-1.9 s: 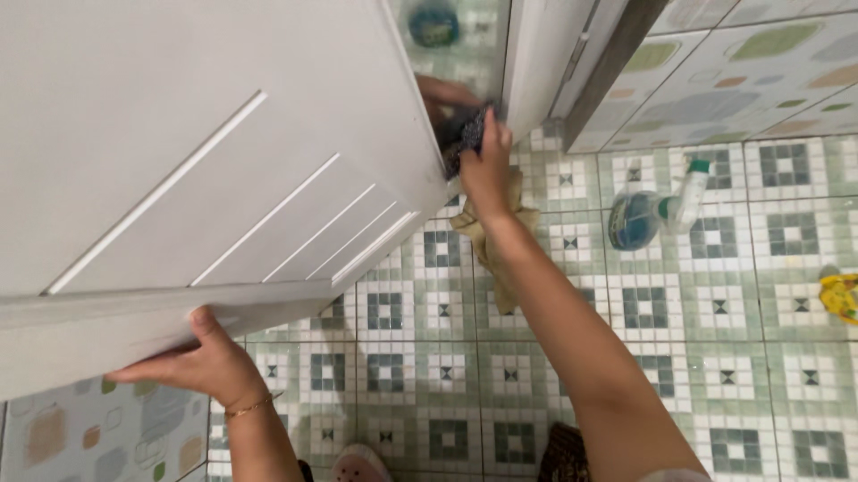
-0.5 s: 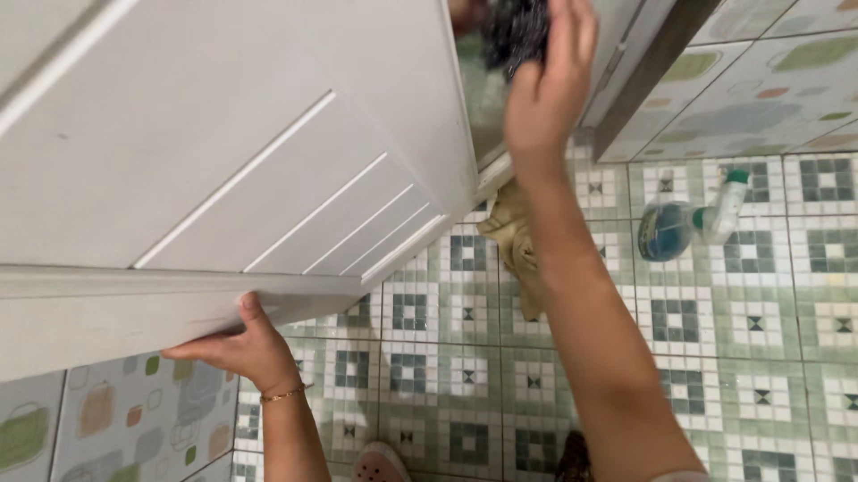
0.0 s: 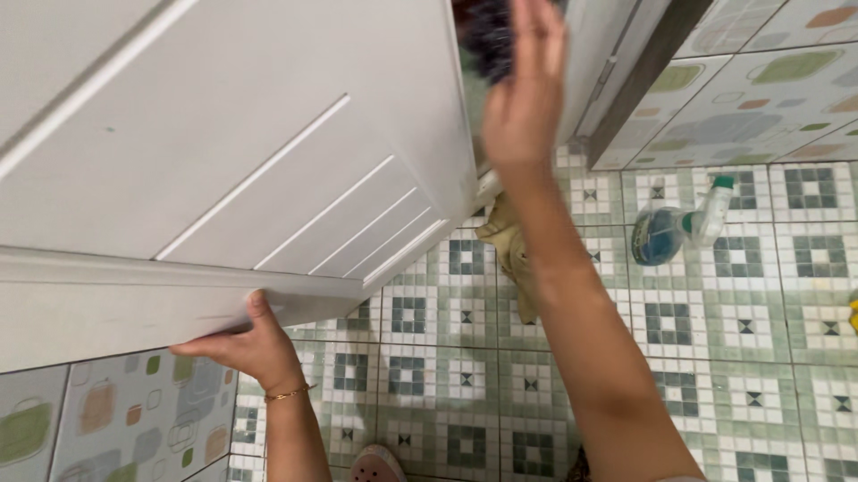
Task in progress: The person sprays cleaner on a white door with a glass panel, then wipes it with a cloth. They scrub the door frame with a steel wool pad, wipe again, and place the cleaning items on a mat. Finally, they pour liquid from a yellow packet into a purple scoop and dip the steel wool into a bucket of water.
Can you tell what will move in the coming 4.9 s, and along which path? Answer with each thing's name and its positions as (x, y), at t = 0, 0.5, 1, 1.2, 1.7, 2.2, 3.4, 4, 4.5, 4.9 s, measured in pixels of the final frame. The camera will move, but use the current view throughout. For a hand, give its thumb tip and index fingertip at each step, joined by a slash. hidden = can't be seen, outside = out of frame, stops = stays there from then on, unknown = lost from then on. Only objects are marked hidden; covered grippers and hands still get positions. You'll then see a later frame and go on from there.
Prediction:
steel wool pad: (496, 37) (499, 27) (501, 22) (502, 76) (564, 185) (600, 249) stops
beige cloth: (509, 249) (509, 249) (509, 249) (509, 249) (509, 249) (515, 255) (537, 249) (414, 57) (479, 184) (490, 118)
white door with glass panel: (302, 161) (302, 160) (299, 157) (305, 152) (320, 163) (300, 154) (301, 130) (294, 130) stops
left hand: (256, 293)/(170, 339) (259, 295)/(173, 340) (261, 294)/(174, 336) (263, 294)/(176, 339) (255, 283)/(168, 325) (253, 268)/(160, 305) (246, 256)/(159, 288) (248, 266)/(161, 301) stops
right hand: (522, 87)/(522, 0) (514, 75)/outside (524, 64)/outside (510, 109)/(535, 33) (574, 204)/(570, 193) (514, 249)/(530, 241) (571, 166)/(559, 172) (463, 28)/(453, 8) (479, 155)/(484, 142) (527, 83)/(540, 71)

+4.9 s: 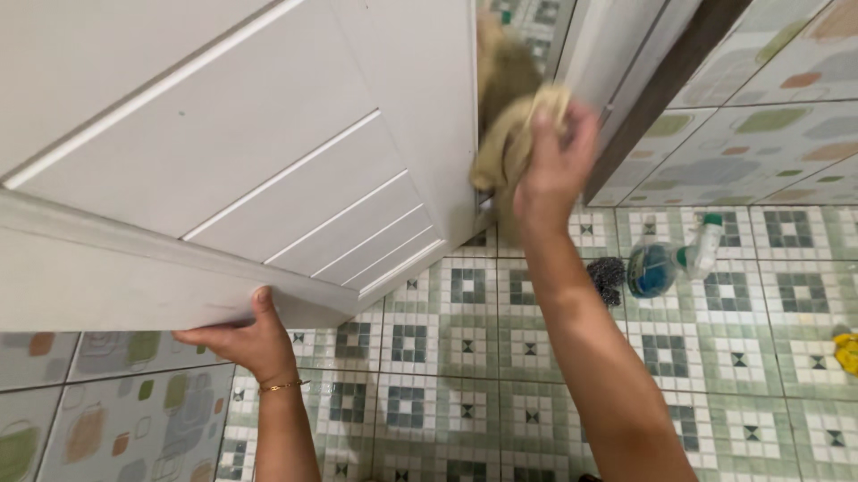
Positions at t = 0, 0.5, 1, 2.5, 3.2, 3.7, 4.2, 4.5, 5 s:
beige cloth: (516, 147) (533, 63) (513, 179) (526, 195) (504, 201) (490, 161) (500, 157) (509, 101) (496, 134)
right hand: (543, 119)/(554, 109) (509, 89)/(531, 48) (509, 165)/(528, 142) (512, 191)/(528, 174) (489, 163)/(488, 144) (489, 160)/(503, 142) (507, 156)/(516, 135) (493, 136)/(499, 96) (505, 139)/(522, 103)

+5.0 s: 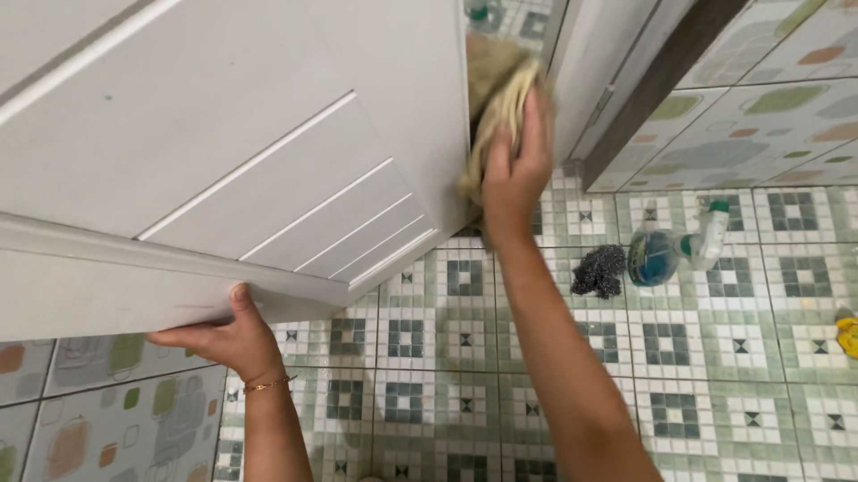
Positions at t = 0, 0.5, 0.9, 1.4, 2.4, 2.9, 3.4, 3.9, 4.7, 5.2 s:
beige cloth: (499, 134) (497, 148) (446, 87) (502, 88) outside (504, 109) (528, 136) (541, 90) (550, 237) (524, 334)
white door with glass panel: (295, 154) (297, 154) (302, 152) (295, 128) (277, 81) (277, 100) (282, 103) (280, 104) (295, 130) (307, 170)
left hand: (241, 285)/(147, 325) (241, 283)/(148, 323) (244, 285)/(150, 327) (245, 283)/(151, 317) (252, 291)/(158, 315) (249, 291)/(152, 324) (247, 290)/(150, 320) (247, 286)/(151, 321) (253, 320)/(159, 349) (531, 386)/(496, 338)
right hand: (503, 130)/(521, 91) (517, 126)/(534, 86) outside (522, 41)/outside unknown

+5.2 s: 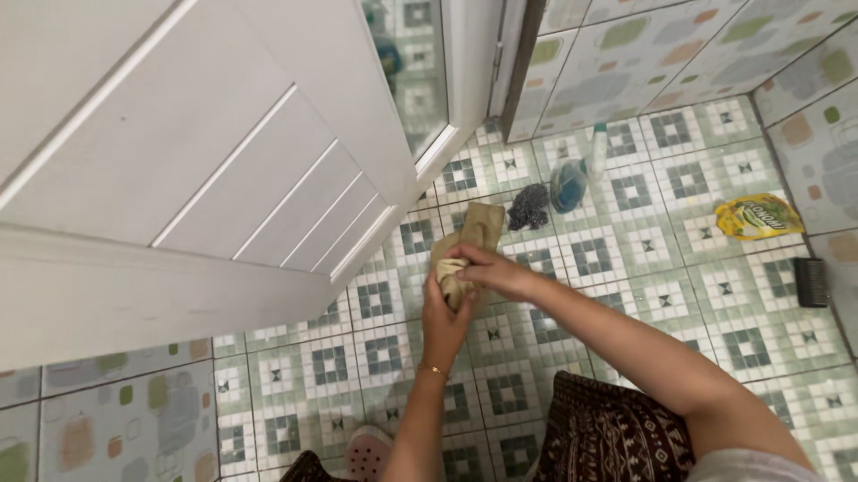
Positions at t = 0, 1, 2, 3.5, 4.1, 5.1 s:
steel wool pad: (530, 206) (530, 206) (526, 199) (722, 214) (591, 166) hidden
beige cloth: (463, 257) (472, 271) (491, 272) (572, 266) (592, 301) hidden
spray bottle of blue cleaner: (576, 175) (586, 187) (478, 247) (576, 248) (562, 234) hidden
yellow soap packet: (757, 217) (757, 217) (757, 217) (756, 202) (652, 145) hidden
left hand: (474, 295)/(441, 265) (488, 297)/(474, 272) (493, 288)/(498, 261) (575, 292)/(598, 261) (572, 321)/(608, 262) unknown
right hand: (461, 274)/(448, 262) (572, 190)/(584, 174) (519, 223)/(508, 204) (747, 218)/(748, 210) (644, 166)/(654, 127) unknown

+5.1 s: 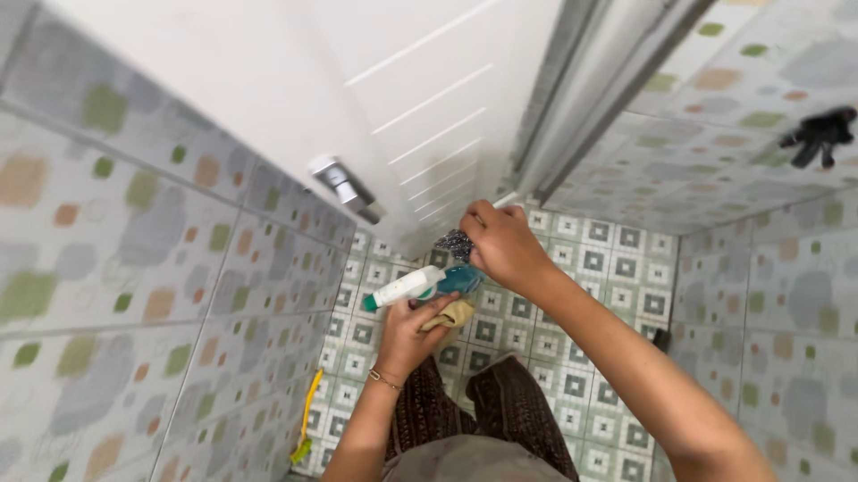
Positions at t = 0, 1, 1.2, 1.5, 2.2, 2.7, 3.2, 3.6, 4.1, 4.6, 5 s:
steel wool pad: (456, 245) (345, 267) (389, 317) (493, 386) (675, 432) (745, 433) (624, 358) (573, 239) (563, 208) (529, 209) (506, 200)
beige cloth: (450, 316) (280, 350) (300, 347) (364, 356) (517, 376) (575, 340) (534, 242) (517, 172) (501, 161) (503, 124) (498, 123)
spray bottle of blue cleaner: (429, 285) (223, 331) (250, 326) (335, 334) (536, 353) (593, 312) (549, 192) (525, 129) (511, 126) (511, 94) (498, 97)
yellow soap packet: hidden hidden (363, 358) (469, 377) (654, 409) (706, 402) (601, 342) (565, 214) (557, 200) (520, 206) (499, 194)
white door with glass panel: (402, 94) (425, 99) (461, 118) (683, 228) (782, 263) (772, 246) (736, 251) (709, 248) (669, 267) (603, 249) (603, 249)
left hand: (447, 326)/(455, 294) (284, 356)/(279, 328) (301, 356)/(301, 327) (358, 366)/(372, 339) (517, 384)/(541, 358) (570, 349)/(590, 324) (541, 238)/(553, 216) (513, 178)/(523, 165) (502, 159)/(512, 148) (507, 119)/(513, 107) (498, 117)/(503, 108)
right hand: (474, 251)/(463, 228) (360, 270)/(358, 244) (405, 327)/(402, 301) (505, 408)/(512, 383) (691, 444)/(710, 422) (762, 445)/(782, 428) (641, 364)/(653, 351) (582, 247)/(593, 239) (566, 219)/(575, 209) (535, 216)/(541, 207) (510, 206)/(514, 198)

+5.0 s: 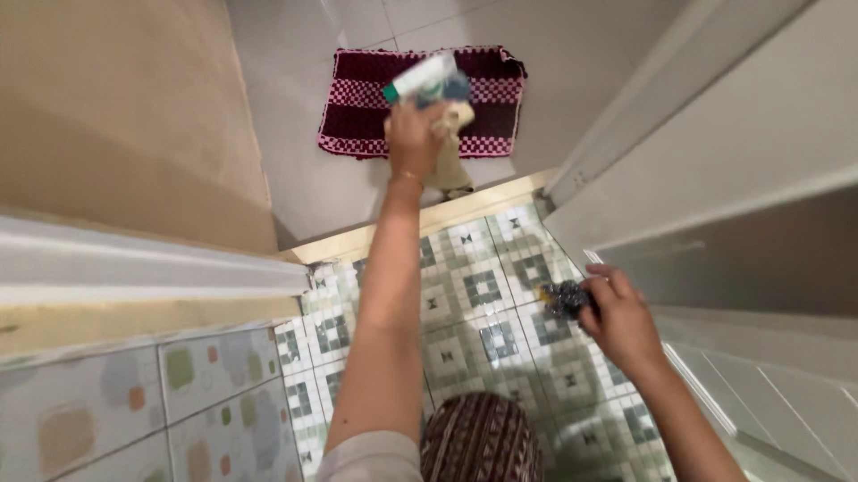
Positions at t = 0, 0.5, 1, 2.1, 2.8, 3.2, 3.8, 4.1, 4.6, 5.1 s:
steel wool pad: (567, 299) (516, 280) (473, 253) (507, 270) outside hidden hidden hidden hidden hidden
beige cloth: (452, 141) (440, 191) (435, 193) (421, 198) (421, 198) (421, 198) (421, 198) hidden hidden hidden
spray bottle of blue cleaner: (429, 86) (422, 153) (412, 158) (389, 169) (389, 169) (389, 169) (389, 169) hidden hidden hidden
yellow soap packet: (544, 293) (500, 266) (463, 235) (489, 261) (845, 451) hidden hidden hidden hidden hidden
left hand: (447, 129)/(450, 106) (440, 184)/(438, 168) (429, 184)/(428, 168) (446, 222)/(427, 199) outside unknown
right hand: (586, 309)/(586, 287) (529, 284)/(529, 268) (487, 257)/(484, 240) (518, 271)/(522, 256) (809, 457)/(797, 430) unknown

